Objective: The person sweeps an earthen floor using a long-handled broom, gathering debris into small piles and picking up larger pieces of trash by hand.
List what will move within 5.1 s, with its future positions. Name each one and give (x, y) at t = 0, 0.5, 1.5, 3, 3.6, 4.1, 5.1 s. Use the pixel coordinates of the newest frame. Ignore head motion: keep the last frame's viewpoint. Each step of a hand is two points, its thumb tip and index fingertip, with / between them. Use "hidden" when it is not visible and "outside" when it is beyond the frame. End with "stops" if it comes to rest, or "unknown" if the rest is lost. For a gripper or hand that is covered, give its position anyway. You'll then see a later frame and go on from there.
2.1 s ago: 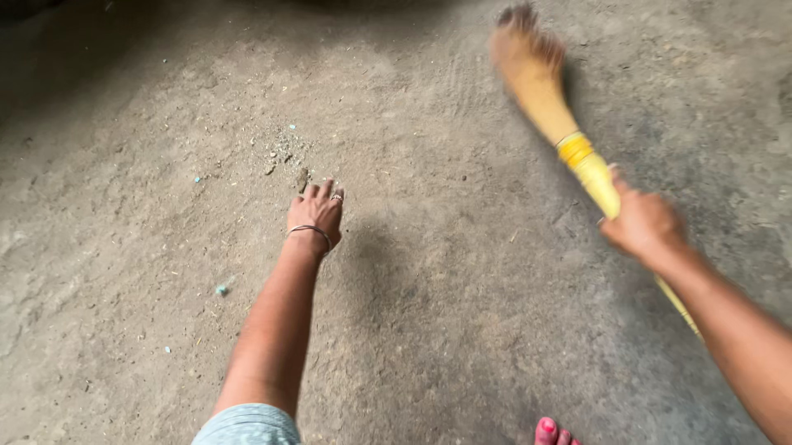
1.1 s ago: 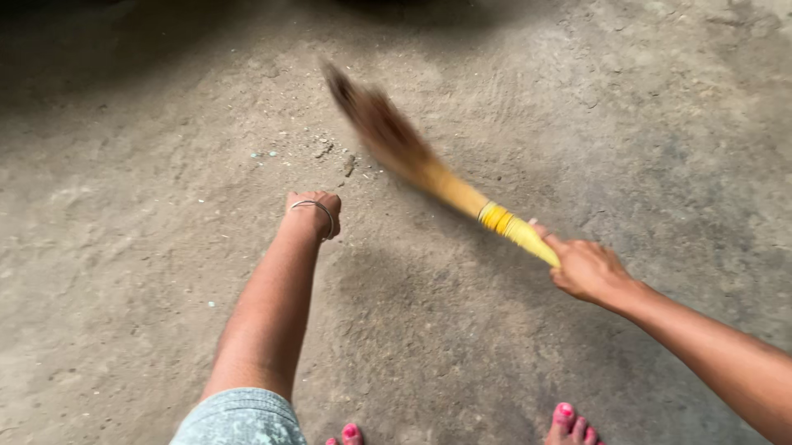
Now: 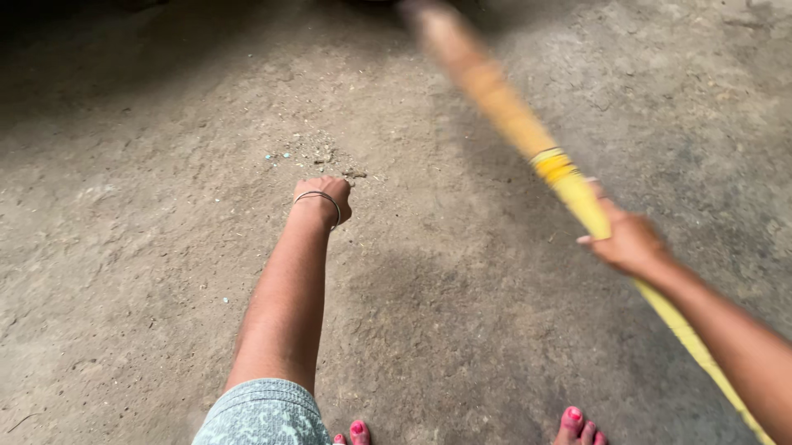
grass broom with yellow handle: (554, 167) (467, 219) (444, 170) (576, 140) (441, 133) (531, 68) (509, 149)
left hand: (337, 207)/(338, 205) (299, 202)/(305, 190) (208, 267)/(192, 263) (269, 234)/(256, 222) (319, 232)/(304, 218) (320, 235)/(306, 225) (312, 230)/(290, 215)
right hand: (582, 241)/(596, 184) (518, 279)/(506, 221) (496, 232)/(490, 167) (565, 195)/(589, 178) (485, 185)/(489, 148) (531, 127)/(555, 100) (525, 222)/(542, 173)

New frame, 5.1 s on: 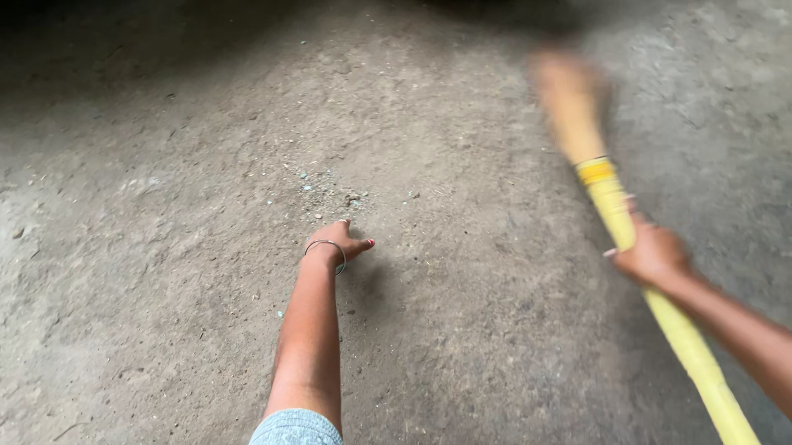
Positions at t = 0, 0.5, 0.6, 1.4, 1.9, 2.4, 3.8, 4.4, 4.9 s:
grass broom with yellow handle: (596, 172) (451, 160) (446, 132) (312, 283) (384, 146) outside (305, 133) (324, 59) (279, 46)
left hand: (372, 246)/(346, 225) (482, 193)/(479, 203) (476, 162)/(466, 176) (317, 310)/(290, 303) (425, 176)/(409, 174) (428, 213)/(395, 177) (336, 189)/(318, 181) (307, 199)/(276, 185) (261, 234)/(215, 232)
right hand: (609, 253)/(633, 202) (483, 282)/(503, 212) (468, 295)/(480, 222) (507, 345)/(491, 301) (478, 301)/(482, 279) (791, 250)/outside (421, 238)/(423, 179) (419, 143)/(420, 104) (368, 112)/(366, 79)

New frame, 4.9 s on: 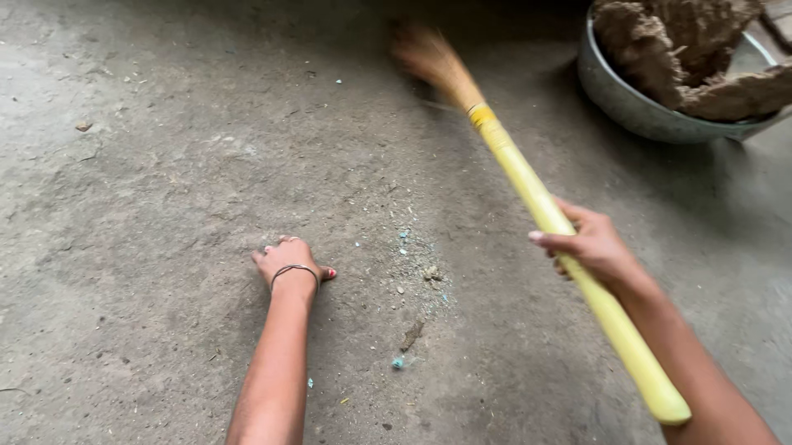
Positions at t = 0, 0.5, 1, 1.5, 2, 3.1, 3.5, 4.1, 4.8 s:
grass broom with yellow handle: (481, 116) (436, 120) (540, 102) (401, 210) (578, 230) (595, 266) (583, 302) (617, 300) (616, 315)
left hand: (334, 274)/(287, 243) (325, 266)/(305, 252) (320, 261)/(305, 251) (333, 272)/(299, 251) (323, 301)/(327, 268) outside/(559, 399) (490, 364)/(482, 323) (420, 327)/(416, 289) (402, 346)/(393, 313)
right hand: (537, 238)/(547, 197) (469, 244)/(490, 198) (549, 252)/(572, 220) (513, 358)/(510, 305) (581, 376)/(602, 329) (553, 344)/(577, 316) (590, 368)/(612, 312) (618, 369)/(634, 309) (613, 383)/(641, 327)

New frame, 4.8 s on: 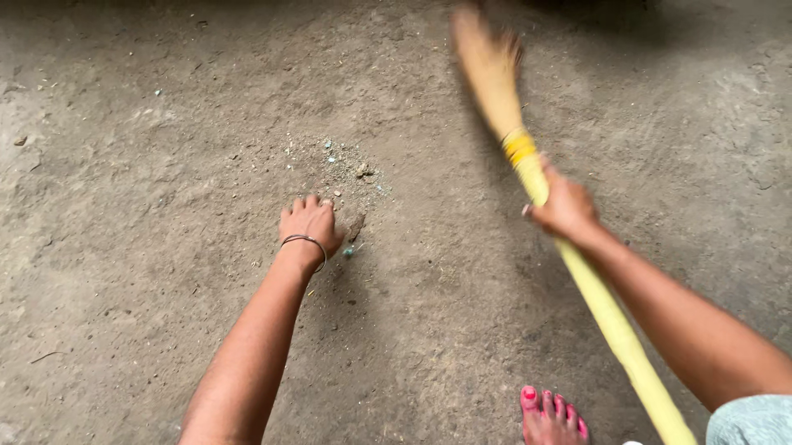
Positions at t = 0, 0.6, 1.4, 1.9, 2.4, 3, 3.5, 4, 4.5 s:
grass broom with yellow handle: (520, 148) (536, 135) (577, 143) (468, 190) (461, 199) outside (226, 216) (436, 150) (452, 178)
left hand: (340, 235)/(326, 211) (354, 270)/(334, 229) (373, 221)/(337, 203) (379, 227)/(337, 212) (432, 199)/(459, 178) outside (230, 220)/(236, 194) (372, 190)/(367, 146) (318, 204)/(325, 182)
right hand: (531, 209)/(544, 151) (537, 205)/(558, 147) (571, 209)/(595, 171) (505, 244)/(502, 204) (510, 197)/(510, 162) (441, 263)/(419, 224) (428, 242)/(410, 193) (497, 233)/(513, 215) (522, 262)/(530, 239)

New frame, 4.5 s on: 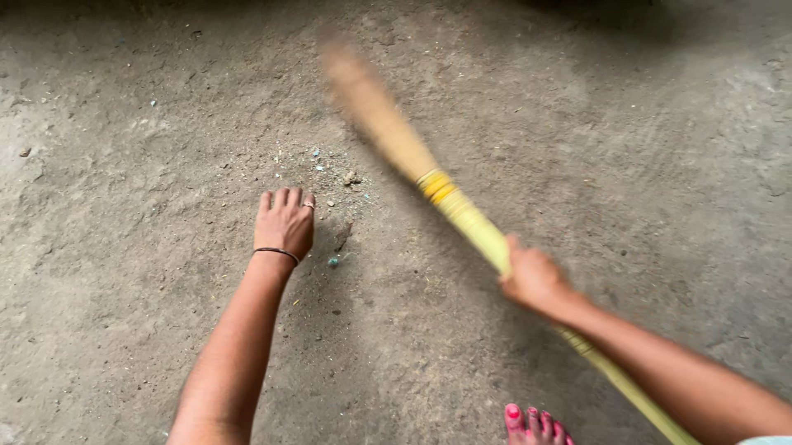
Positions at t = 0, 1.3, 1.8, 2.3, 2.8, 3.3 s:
grass broom with yellow handle: (437, 187) (266, 194) outside (58, 157) (282, 223) (416, 108)
left hand: (299, 215)/(307, 193) (240, 204)/(219, 190) outside (92, 207)/(65, 202) (230, 211)/(227, 202) (256, 166)/(269, 112)
right hand: (509, 274)/(518, 250) (406, 238)/(387, 181) (353, 279)/(313, 250) (305, 267)/(266, 227) (415, 273)/(436, 238) (466, 248)/(480, 256)

